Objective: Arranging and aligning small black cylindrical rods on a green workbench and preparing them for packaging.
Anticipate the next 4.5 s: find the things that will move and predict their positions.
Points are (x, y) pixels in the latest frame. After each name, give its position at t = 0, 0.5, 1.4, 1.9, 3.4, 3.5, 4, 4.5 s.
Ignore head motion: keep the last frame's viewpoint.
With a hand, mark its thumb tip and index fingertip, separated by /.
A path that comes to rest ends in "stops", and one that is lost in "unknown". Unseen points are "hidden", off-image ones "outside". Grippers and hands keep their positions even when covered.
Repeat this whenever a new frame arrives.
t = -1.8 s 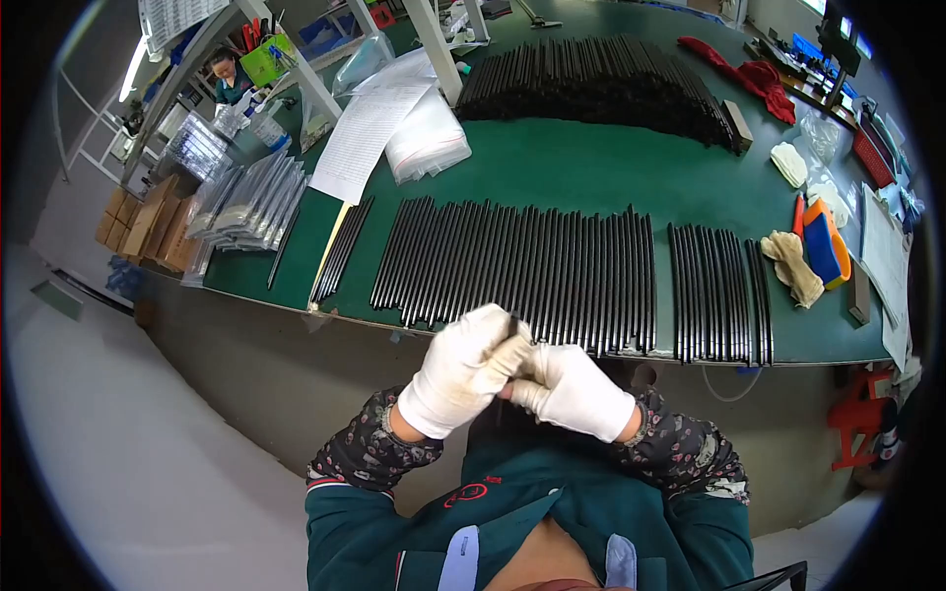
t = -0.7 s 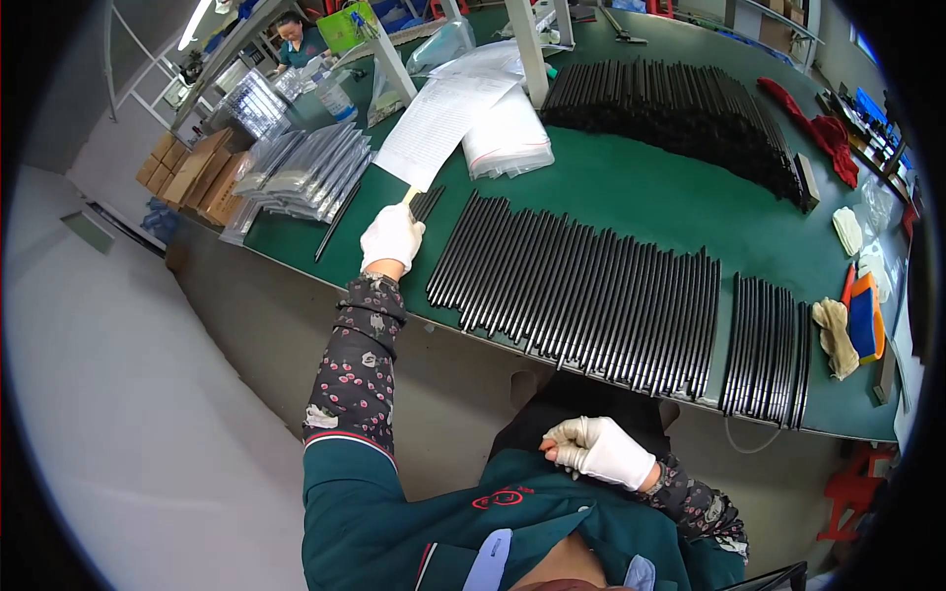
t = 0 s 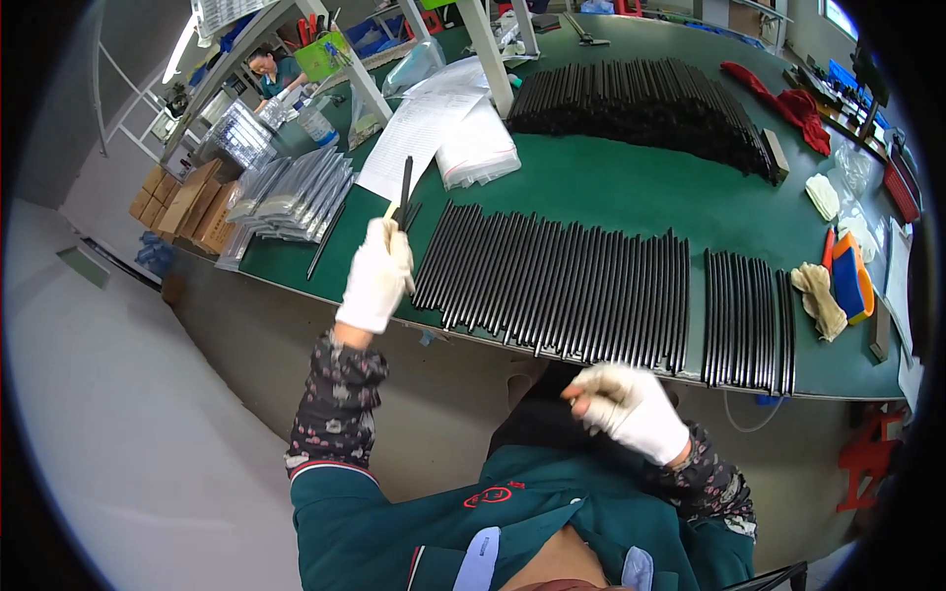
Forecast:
thin black rod: (402, 219) (552, 365) (527, 358) (404, 233) hidden hidden (406, 250) (406, 250)
thin black rod: hidden hidden hidden hidden (519, 350) (533, 356) (569, 355) (530, 368)
small metal ring: hidden (620, 327) hidden hidden (615, 313) (606, 321) (561, 360) (556, 388)
left hand: (404, 237)/(400, 235) (530, 377)/(525, 366) (544, 323)/(534, 328) (426, 215)/(413, 212) (514, 360)/(504, 353) (522, 365)/(511, 358) (565, 370)/(555, 346) (537, 318)/(535, 325)
right hand: (577, 406)/(569, 394) (624, 326)/(610, 317) (528, 430)/(532, 427) (538, 449)/(533, 442) (622, 315)/(610, 307) (616, 322)/(603, 311) (568, 362)/(561, 350) (528, 429)/(528, 430)

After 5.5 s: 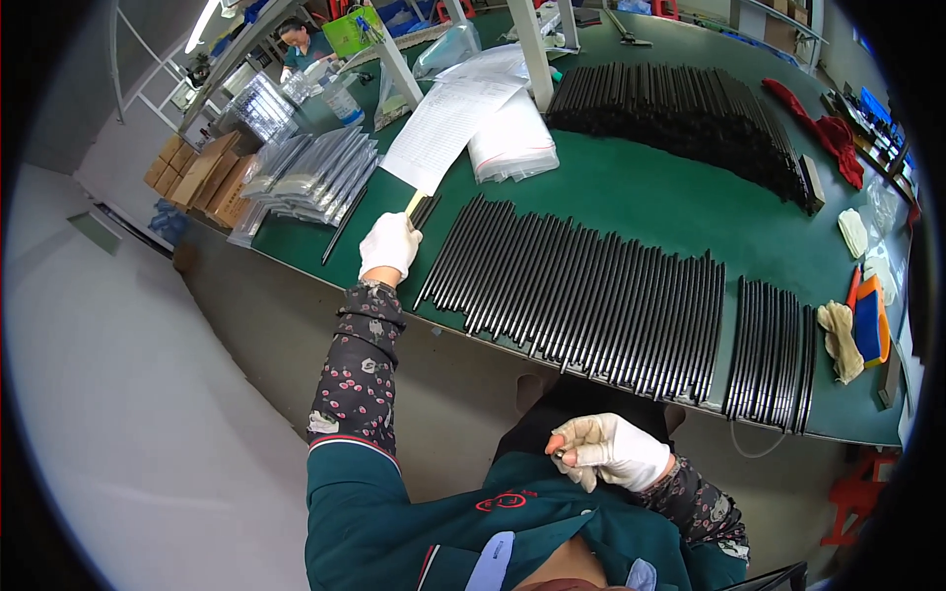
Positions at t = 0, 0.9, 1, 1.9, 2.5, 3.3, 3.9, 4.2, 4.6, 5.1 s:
thin black rod: (406, 239) (553, 378) (559, 379) (628, 353) (552, 357) (436, 252) hidden hidden hidden hidden
thin black rod: hidden hidden hidden hidden hidden (400, 237) (389, 238) (498, 329) (559, 380) (598, 392)
small metal ring: (560, 454) (633, 344) (633, 347) (626, 361) (589, 409) (546, 457) (551, 456) (630, 360) (638, 357) (578, 398)
left hand: (417, 233)/(406, 231) (537, 391)/(529, 379) (545, 392)/(536, 378) (573, 407)/(562, 413) (561, 353)/(549, 361) (412, 227)/(399, 225) (391, 232)/(384, 233) (480, 338)/(475, 332) (534, 390)/(527, 382) (570, 399)/(568, 379)
right hand: (568, 458)/(549, 451) (633, 349)/(623, 331) (633, 353)/(622, 335) (624, 370)/(611, 356) (533, 464)/(528, 453) (545, 464)/(539, 451) (552, 460)/(546, 449) (628, 371)/(623, 352) (638, 364)/(631, 345) (581, 409)/(576, 386)

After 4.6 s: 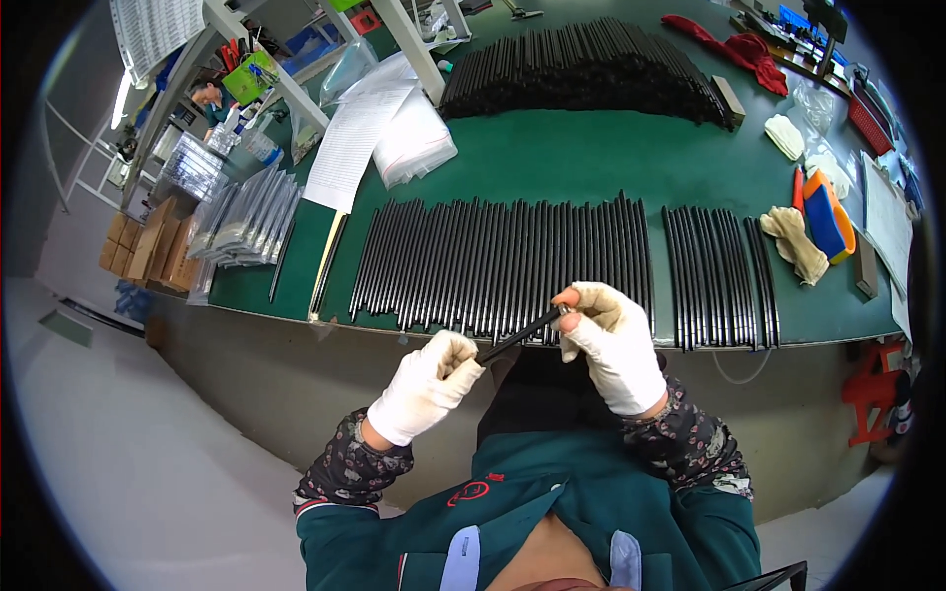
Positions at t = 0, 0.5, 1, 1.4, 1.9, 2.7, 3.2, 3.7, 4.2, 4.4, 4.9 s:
thin black rod: (494, 352) (537, 354) (484, 361) (332, 252) hidden hidden hidden hidden hidden hidden hidden
thin black rod: (331, 263) (331, 263) (331, 263) (333, 261) (334, 260) (457, 328) (525, 350) (514, 353) (330, 217) (338, 255) hidden
small metal ring: (563, 310) (518, 365) (516, 408) (514, 436) (517, 430) (561, 307) (528, 349) (517, 390) (508, 421) stops
left hand: (477, 368)/(469, 361) (509, 367)/(505, 349) (478, 317)/(475, 328) (339, 217)/(332, 226) (341, 257)/(327, 258) (420, 347)/(408, 345) (487, 373)/(474, 363) (516, 369)/(505, 362) (327, 222)/(331, 236) (350, 240)/(336, 247) (336, 265)/(323, 270)
right hand: (563, 317)/(555, 301) (521, 375)/(514, 354) (492, 438)/(490, 431) (515, 441)/(507, 436) (517, 434)/(510, 428) (558, 321)/(551, 303) (530, 361)/(524, 339) (491, 425)/(491, 415) (499, 439)/(493, 432) (505, 436)/(500, 430) (507, 433)/(501, 425)

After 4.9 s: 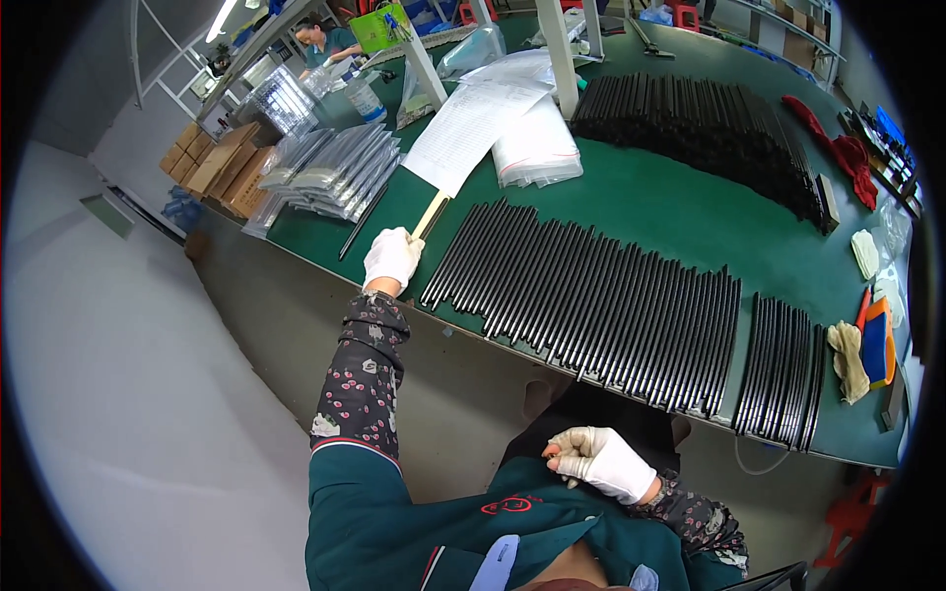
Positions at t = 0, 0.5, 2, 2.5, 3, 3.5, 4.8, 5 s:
thin black rod: (415, 244) (505, 311) (610, 397) (558, 392) (419, 229) hidden hidden hidden
thin black rod: (364, 222) (364, 222) (364, 222) (364, 222) (364, 222) (362, 221) (414, 267) (541, 384)
thin black rod: hidden hidden hidden hidden hidden hidden (398, 264) (507, 373)
small metal ring: (550, 458) (634, 375) hidden hidden hidden hidden (572, 437) (637, 370)
left hand: (420, 244)/(405, 245) (484, 325)/(471, 327) (603, 404)/(591, 379) (583, 374)/(569, 371) (435, 207)/(423, 208) (395, 211)/(385, 210) (395, 286)/(395, 281) (493, 398)/(493, 394)
right hand: (550, 464)/(545, 455) (629, 388)/(625, 369) (582, 425)/(574, 414) (534, 464)/(533, 453) (555, 470)/(547, 461) (564, 462)/(560, 453) (571, 442)/(567, 428) (633, 383)/(630, 365)

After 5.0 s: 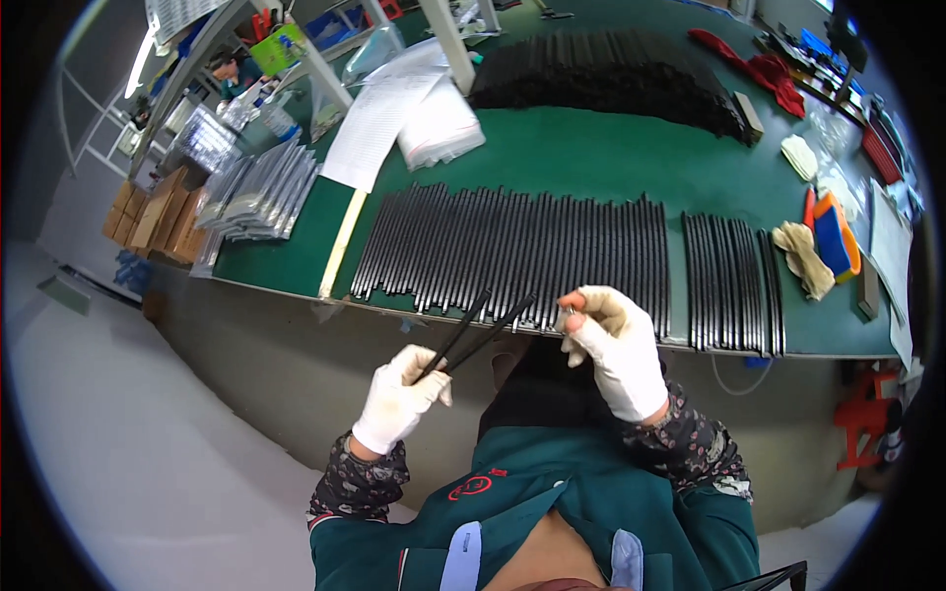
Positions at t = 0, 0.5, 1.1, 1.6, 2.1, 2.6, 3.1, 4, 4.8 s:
thin black rod: (476, 344) (570, 366) (552, 350) (343, 207) hidden hidden hidden hidden hidden
thin black rod: (448, 344) (518, 353) (547, 344) (342, 213) (345, 257) (498, 353) (545, 358) (327, 225) hidden
small metal ring: (568, 310) (539, 375) hidden hidden hidden (570, 312) (519, 371) hidden hidden
left hand: (441, 372)/(440, 368) (506, 388)/(502, 378) (541, 370)/(532, 357) (353, 219)/(344, 216) (364, 247)/(365, 246) (482, 379)/(478, 363) (510, 379)/(503, 366) (340, 191)/(335, 197) (372, 248)/(366, 245)
right hand: (566, 324)/(562, 308) (543, 385)/(534, 371) (508, 443)/(513, 438) (527, 437)/(520, 432) (541, 398)/(534, 388) (570, 320)/(561, 304) (533, 367)/(523, 354) (538, 428)/(535, 417) (668, 24)/(668, 15)

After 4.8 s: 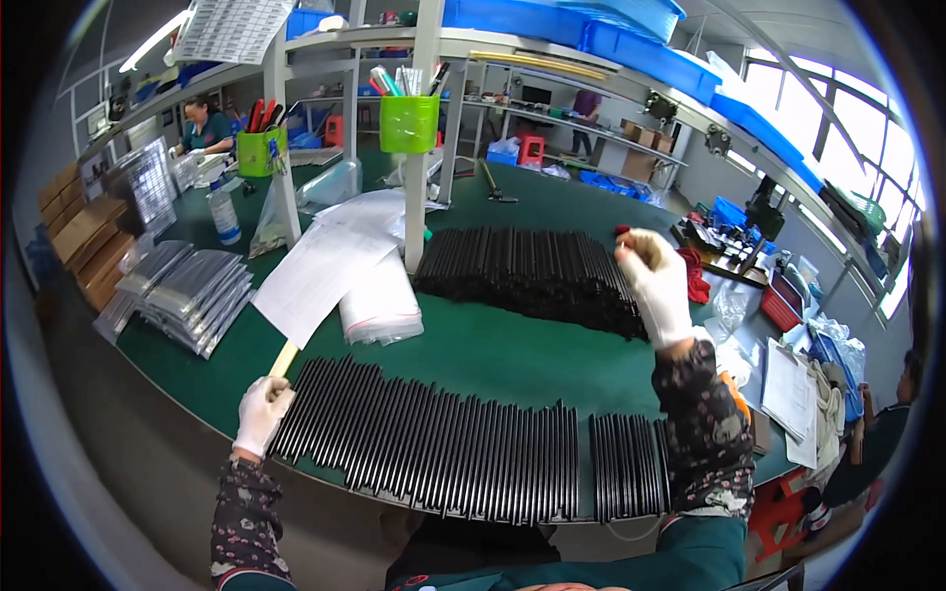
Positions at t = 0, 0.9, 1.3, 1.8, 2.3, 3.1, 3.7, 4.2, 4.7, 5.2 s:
wide row of black rods: (432, 451) (432, 451) (432, 451) (432, 451) (432, 451) (399, 438) (388, 441) (382, 439) (378, 441) (383, 447)
left hand: (289, 395)/(283, 390) (269, 407)/(268, 403) (271, 398)/(269, 394) (274, 389)/(272, 384) (273, 402)/(267, 386) (435, 535)/(455, 481) (396, 516)/(405, 463) (348, 484)/(336, 424) (335, 492)/(331, 428) (337, 483)/(327, 424)
right hand: (621, 255)/(623, 245) (668, 109)/(680, 116) (674, 210)/(669, 198) (626, 546)/(627, 531) (546, 407)/(522, 406) (441, 333)/(410, 344) (389, 327)/(363, 340) (356, 327)/(335, 336) (348, 386)/(332, 366) (369, 441)/(354, 394)

